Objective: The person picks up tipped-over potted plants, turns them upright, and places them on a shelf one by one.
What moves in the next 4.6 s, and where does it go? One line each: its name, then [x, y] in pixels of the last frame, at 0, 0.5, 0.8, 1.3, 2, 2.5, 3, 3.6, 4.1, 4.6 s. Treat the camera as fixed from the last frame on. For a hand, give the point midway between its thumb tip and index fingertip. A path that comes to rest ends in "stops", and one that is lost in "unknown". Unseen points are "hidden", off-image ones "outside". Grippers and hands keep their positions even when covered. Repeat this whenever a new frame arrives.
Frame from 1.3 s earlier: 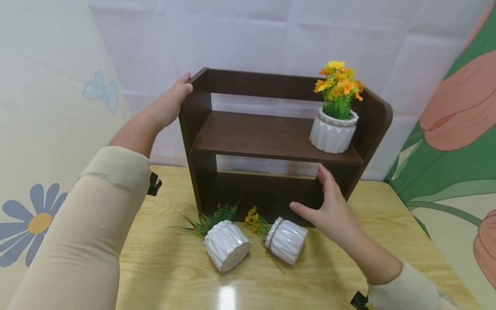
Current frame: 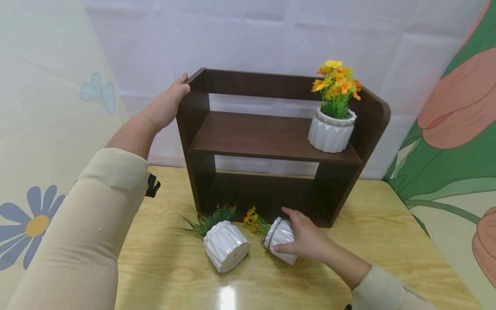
right hand: [270, 227] [268, 231] [267, 232] [267, 234] [272, 232] [272, 230] [270, 229] [274, 232] [278, 235] [281, 239]

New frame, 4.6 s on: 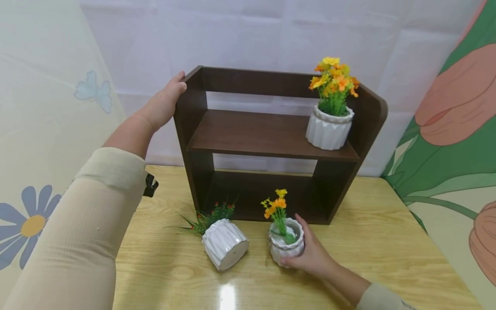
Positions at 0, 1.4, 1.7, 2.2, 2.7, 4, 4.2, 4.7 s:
white pot with yellow-orange flowers: [286, 239] [291, 243] [290, 242] [289, 231] [287, 217] [292, 176] [292, 167] [289, 149]
right hand: [280, 237] [282, 243] [282, 241] [282, 230] [281, 216] [287, 173] [288, 164] [285, 144]

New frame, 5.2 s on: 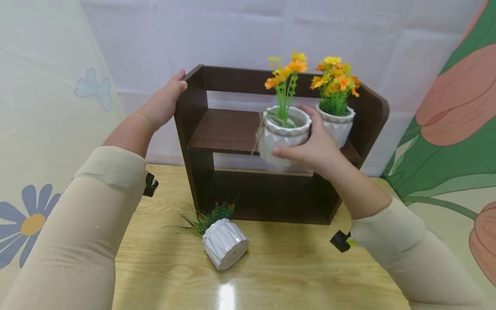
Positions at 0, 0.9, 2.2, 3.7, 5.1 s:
white pot with yellow-orange flowers: [284, 132] [280, 117] stops
right hand: [279, 126] [275, 111] [275, 110] [279, 124] [225, 202]

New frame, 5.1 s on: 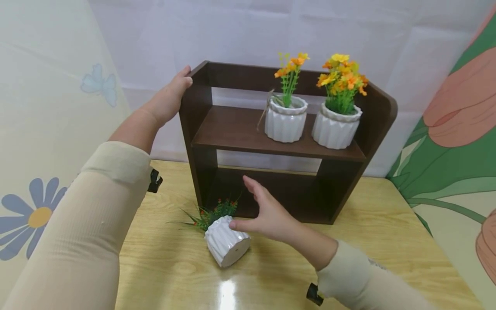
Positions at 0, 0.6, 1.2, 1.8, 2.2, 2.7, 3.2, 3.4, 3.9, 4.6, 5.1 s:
white pot with red flowers and long green leaves: [225, 237] [225, 237] [221, 235] [221, 234] [225, 237] [233, 243] [239, 247] [242, 248] [251, 248] stops
right hand: [228, 199] [214, 221] [210, 230] [212, 230] [218, 231] [227, 239] [236, 243] [239, 244] [248, 246] [255, 244] [252, 246]

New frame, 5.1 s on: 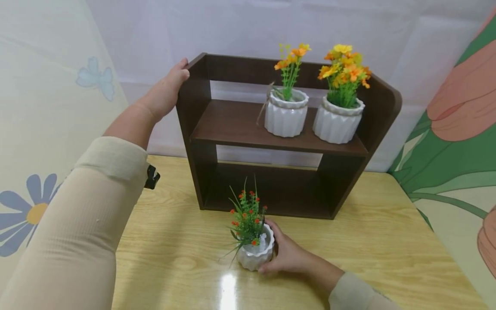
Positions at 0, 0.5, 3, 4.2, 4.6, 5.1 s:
white pot with red flowers and long green leaves: [254, 245] [253, 244] [228, 119] [227, 104] stops
right hand: [252, 243] [247, 243] [220, 110] [221, 95] stops

